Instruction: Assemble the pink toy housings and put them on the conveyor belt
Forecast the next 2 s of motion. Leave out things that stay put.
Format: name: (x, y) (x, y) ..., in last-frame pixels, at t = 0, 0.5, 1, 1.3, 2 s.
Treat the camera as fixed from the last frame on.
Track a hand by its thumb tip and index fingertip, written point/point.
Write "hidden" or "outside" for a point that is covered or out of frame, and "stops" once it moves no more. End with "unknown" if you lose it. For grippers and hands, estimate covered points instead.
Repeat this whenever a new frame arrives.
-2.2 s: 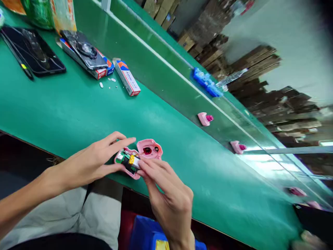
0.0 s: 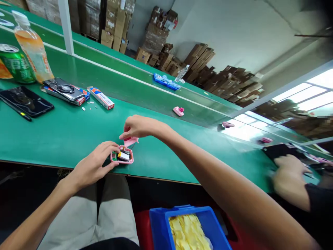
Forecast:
pink toy camera housing: (124, 151) (113, 147) (115, 137) (117, 139) (117, 146)
left hand: (119, 162)/(122, 152) (99, 142)/(105, 128) (101, 136)/(106, 127) (108, 138)/(105, 129) (111, 140)/(111, 138)
right hand: (120, 141)/(129, 141) (110, 138)/(97, 138) (114, 145)/(111, 140) (119, 147)/(119, 143) (117, 155)/(124, 154)

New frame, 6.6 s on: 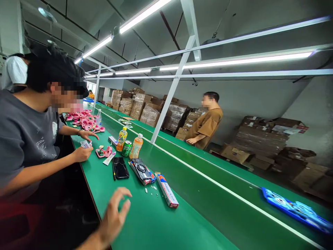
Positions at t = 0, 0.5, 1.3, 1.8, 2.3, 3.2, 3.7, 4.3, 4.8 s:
pink toy camera housing: (104, 151) (110, 152) outside outside outside outside outside outside outside
left hand: (128, 196)/(131, 194) (117, 150)/(115, 146) outside outside outside outside outside/(175, 248) outside outside

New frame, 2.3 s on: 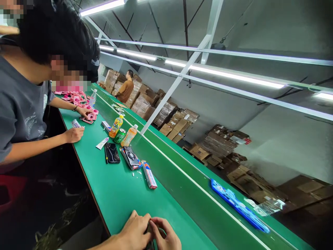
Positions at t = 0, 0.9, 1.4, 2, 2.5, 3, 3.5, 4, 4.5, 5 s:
pink toy camera housing: outside outside (150, 249) outside outside outside outside outside outside outside
yellow adhesive backing paper: (147, 229) (145, 224) outside hidden hidden hidden hidden hidden hidden hidden
left hand: (150, 232)/(150, 228) (148, 224)/(150, 229) (157, 231)/(152, 214) outside/(166, 238) outside/(162, 234) (146, 248)/outside outside outside outside outside
right hand: (151, 219)/(149, 222) (153, 225)/(146, 226) outside outside outside outside outside outside (157, 234)/outside (153, 237)/outside

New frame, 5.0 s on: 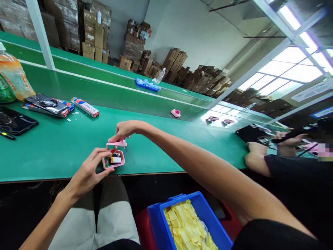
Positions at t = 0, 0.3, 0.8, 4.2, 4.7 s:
pink toy camera housing: (116, 153) (108, 140) (107, 132) hidden hidden
left hand: (111, 165)/(112, 154) (87, 139)/(95, 125) (92, 131)/(97, 122) outside (39, 125)/(30, 117)
right hand: (109, 146)/(119, 145) (113, 136)/(98, 130) (111, 135)/(106, 135) unknown

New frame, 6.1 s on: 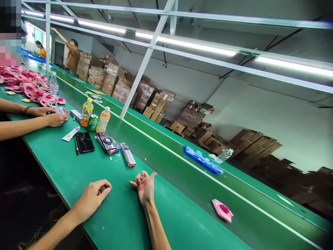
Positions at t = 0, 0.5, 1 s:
right hand: (156, 171)/(143, 174) (137, 169)/(122, 176) (133, 175)/(121, 176)

